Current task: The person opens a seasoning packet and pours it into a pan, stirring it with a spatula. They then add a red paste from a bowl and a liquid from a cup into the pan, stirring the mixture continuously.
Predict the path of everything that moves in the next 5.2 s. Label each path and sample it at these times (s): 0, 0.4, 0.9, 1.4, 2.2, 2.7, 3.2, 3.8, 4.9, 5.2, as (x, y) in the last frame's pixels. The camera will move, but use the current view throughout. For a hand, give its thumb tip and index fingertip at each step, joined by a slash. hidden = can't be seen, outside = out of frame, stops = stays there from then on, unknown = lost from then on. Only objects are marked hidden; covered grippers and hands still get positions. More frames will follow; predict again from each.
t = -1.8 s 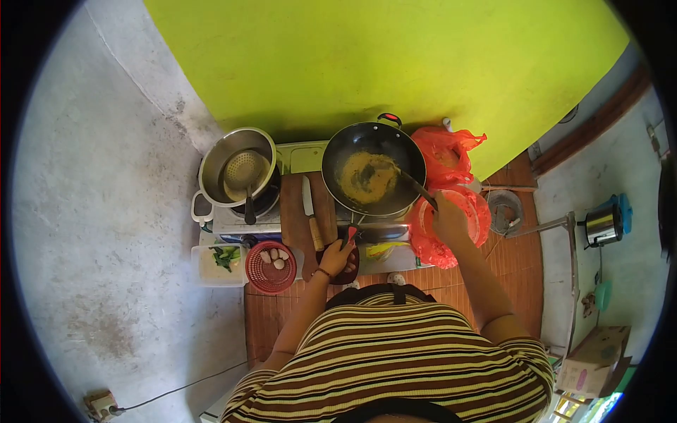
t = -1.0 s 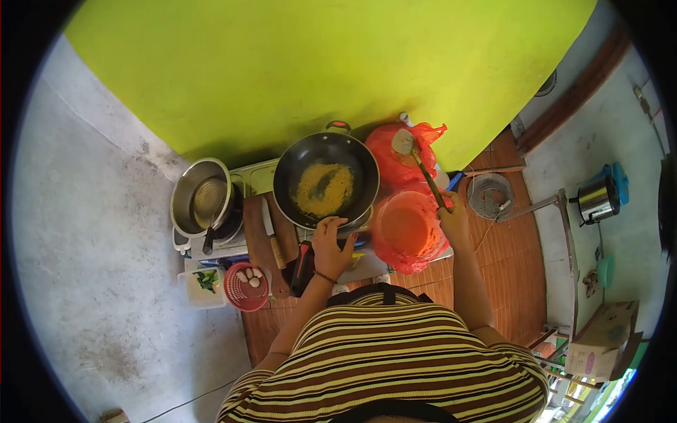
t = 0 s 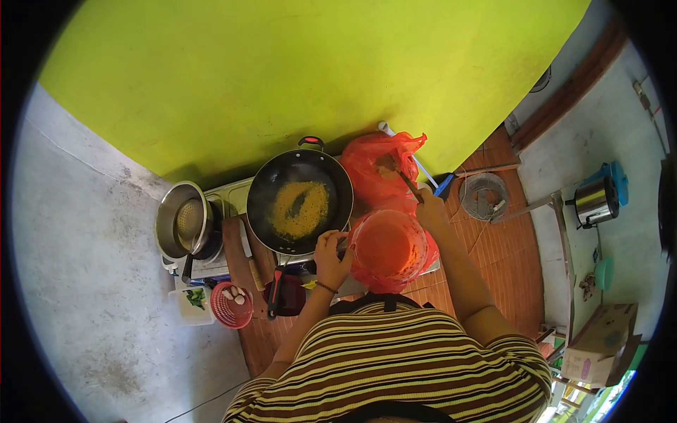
metal spatula with wooden handle: (403, 177) (406, 171) (402, 179) (410, 180) (321, 213) (302, 229) (293, 237) (287, 247) (293, 240) (289, 240)
left hand: (351, 249)/(345, 236) (348, 251)/(342, 239) (342, 251)/(337, 240) (339, 249)/(334, 237) (247, 265)/(239, 258) (274, 293)/(276, 290) (276, 291)/(282, 292) (279, 288)/(284, 290) stops
right hand: (421, 203)/(420, 192) (423, 199)/(421, 189) (422, 196)/(420, 189) (436, 192)/(431, 189) (372, 236)/(361, 222) (353, 248)/(345, 240) (330, 248)/(328, 241) (323, 241)/(326, 236) (324, 231)/(326, 225) (326, 229)/(325, 223)

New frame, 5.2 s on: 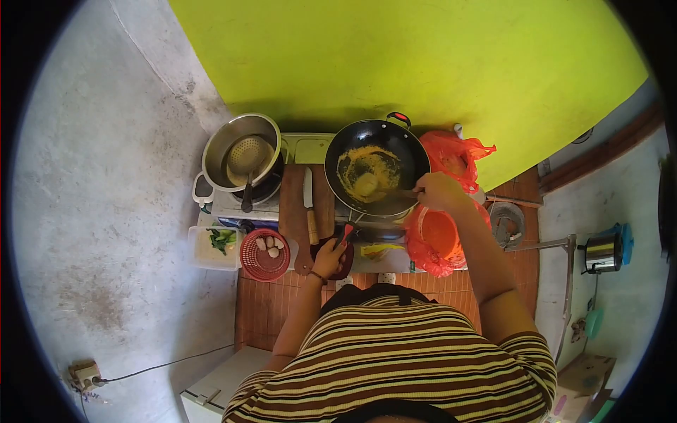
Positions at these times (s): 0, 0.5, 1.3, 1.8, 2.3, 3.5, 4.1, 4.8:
metal spatula with wooden handle: (391, 191) (400, 179) (413, 193) (434, 180) (413, 180) (407, 182) (396, 185) (411, 184)
left hand: (344, 242)/(346, 246) (345, 244)/(346, 246) (394, 222)/(390, 205) (466, 226)/(472, 214) (391, 210)/(387, 203) (350, 239)/(345, 244) (350, 238)/(345, 246) (433, 220)/(433, 203)
right hand: (422, 193)/(420, 188) (425, 176)/(421, 173) (425, 230)/(421, 214) (473, 220)/(470, 212) (424, 203)/(420, 202) (430, 223)/(424, 204) (412, 217)/(408, 196) (440, 213)/(439, 204)

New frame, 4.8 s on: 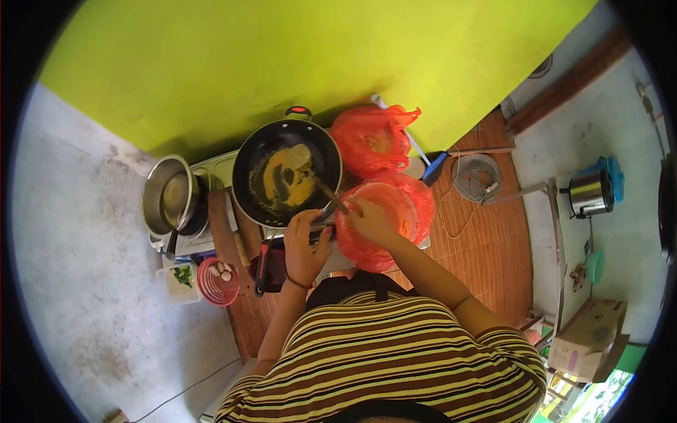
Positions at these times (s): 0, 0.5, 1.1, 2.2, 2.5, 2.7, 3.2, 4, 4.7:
dark red square bowl: (271, 271) (271, 271) (271, 271) (271, 271) (278, 269) (283, 267) (283, 293) (302, 287) (285, 189)
left hand: (326, 231)/(320, 212) (416, 218)/(419, 196) (408, 210)/(410, 189) (227, 281)/(217, 270) (244, 294)/(238, 284) (240, 295)/(234, 285) (236, 286)/(232, 276) (261, 277)/(258, 267) (262, 276)/(260, 263)
right hand: (351, 211)/(351, 199) (419, 177)/(429, 163) (402, 178)/(418, 157) (287, 294)/(292, 294) (289, 275)/(292, 269) (295, 270)/(296, 261) (304, 292)/(299, 283) (329, 285)/(323, 275) (302, 196)/(307, 171)

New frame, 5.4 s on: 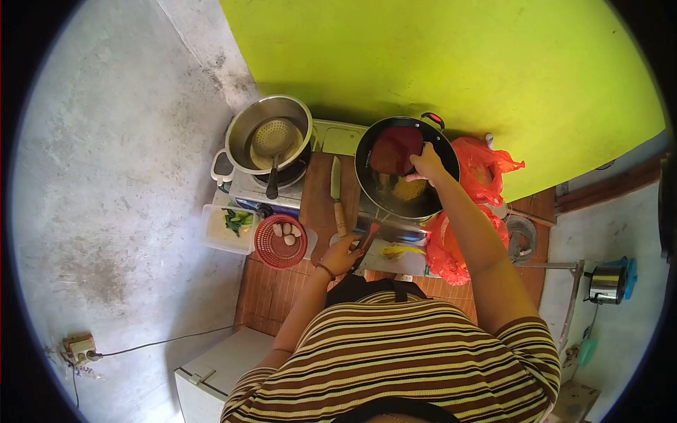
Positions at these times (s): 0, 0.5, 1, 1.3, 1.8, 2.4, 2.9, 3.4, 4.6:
dark red square bowl: (397, 151) (400, 145) (407, 134) (437, 133) (442, 143) (437, 174) (453, 161) (440, 161) (363, 185)
left hand: (361, 252)/(361, 236) (360, 253)/(361, 234) (361, 253)/(362, 235) (362, 253)/(361, 234) (365, 247)/(362, 232) (366, 246)/(362, 232) (366, 247)/(363, 232) (374, 229)/(364, 210) (340, 205)/(339, 196)
right hand: (411, 157)/(422, 143) (413, 156)/(426, 141) (415, 146)/(433, 133) (442, 144)/(462, 134) (446, 157)/(467, 143) (449, 189)/(458, 160) (460, 182)/(475, 150) (445, 183)/(468, 158) (447, 216)/(445, 210)

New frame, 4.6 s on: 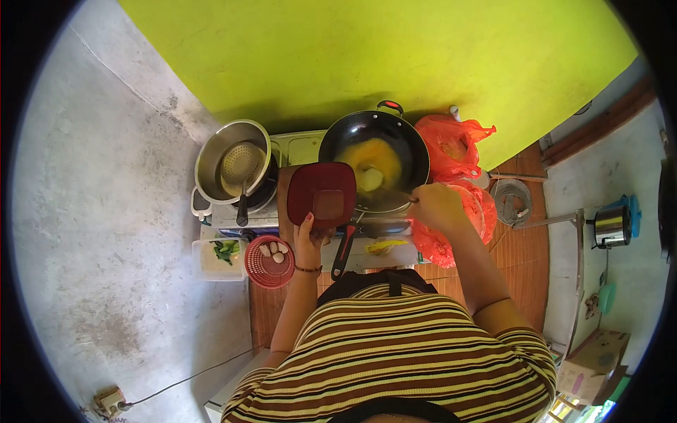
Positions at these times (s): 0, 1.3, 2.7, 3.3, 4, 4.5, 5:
metal spatula with wooden handle: (394, 190) (403, 169) (384, 176) (376, 180) (398, 189) stops
dark red square bowl: (320, 195) (317, 199) (328, 203) (314, 201) (289, 208) (287, 152) (294, 119)
left hand: (308, 217)/(308, 208) (303, 221)/(302, 212) (319, 225)/(306, 213) (298, 221)/(297, 214) (280, 231)/(279, 228) (289, 211)/(272, 196) (304, 166)/(283, 150)
right hand: (418, 203)/(415, 197) (430, 204)/(428, 193) (412, 209)/(409, 198) (393, 217)/(390, 201) (307, 242)/(305, 239) (302, 190)/(300, 186) (302, 144)/(300, 141)

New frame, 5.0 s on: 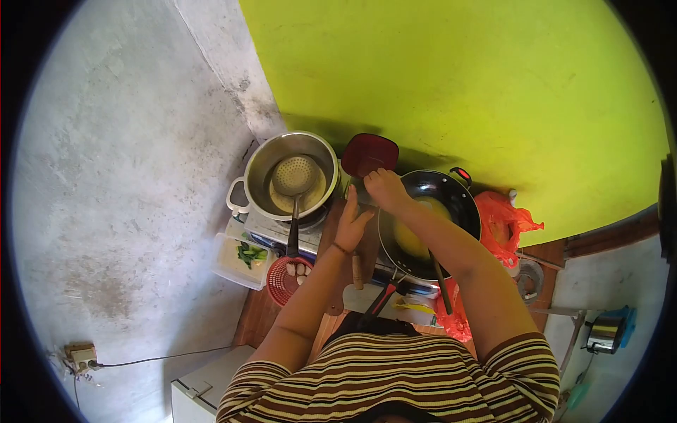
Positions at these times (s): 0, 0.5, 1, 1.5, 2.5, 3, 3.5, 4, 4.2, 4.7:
translucent plastic cup: (512, 268) (512, 268) (512, 268) (512, 268) (513, 266) (530, 271) (523, 253) (453, 227) (445, 224) (453, 221)
left hand: (368, 213)/(352, 187) (368, 203)/(356, 186) (377, 206)/(372, 183) (488, 255)/(499, 228) (520, 283)/(528, 265) (522, 286)/(532, 268) (502, 269)/(513, 246) (431, 261)/(429, 239) (413, 264)/(409, 243) (392, 285)/(383, 279)
right hand: (373, 189)/(372, 185) (371, 190)/(372, 189) (378, 202)/(374, 189) (501, 235)/(503, 228) (505, 275)/(520, 260) (523, 277)/(539, 264) (516, 261)/(532, 239) (451, 245)/(465, 217) (447, 241)/(459, 212) (453, 237)/(465, 210)

